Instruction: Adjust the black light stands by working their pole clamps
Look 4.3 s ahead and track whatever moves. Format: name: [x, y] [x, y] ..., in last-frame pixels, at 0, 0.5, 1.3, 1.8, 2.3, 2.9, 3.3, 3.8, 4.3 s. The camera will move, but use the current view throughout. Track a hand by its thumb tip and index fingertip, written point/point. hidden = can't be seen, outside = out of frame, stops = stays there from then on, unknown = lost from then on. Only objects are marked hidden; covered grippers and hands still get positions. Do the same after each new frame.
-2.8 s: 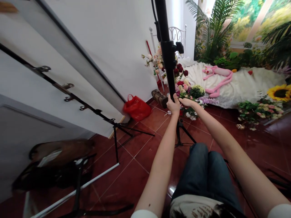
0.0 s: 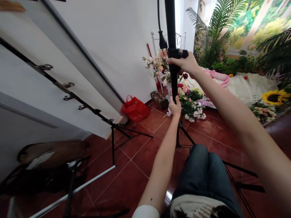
black light stand with lamp: [175, 87] [175, 95] stops
left hand: [176, 96]/[177, 98] [181, 103]/[178, 105] [181, 104]/[178, 104] [181, 102]/[178, 105] stops
right hand: [166, 61]/[171, 59] [169, 80]/[173, 79] [171, 95]/[174, 94] [184, 102]/[180, 102] [181, 101]/[179, 102] [179, 100]/[180, 103] [182, 104]/[179, 102] [182, 104]/[178, 102] [182, 101]/[178, 103]

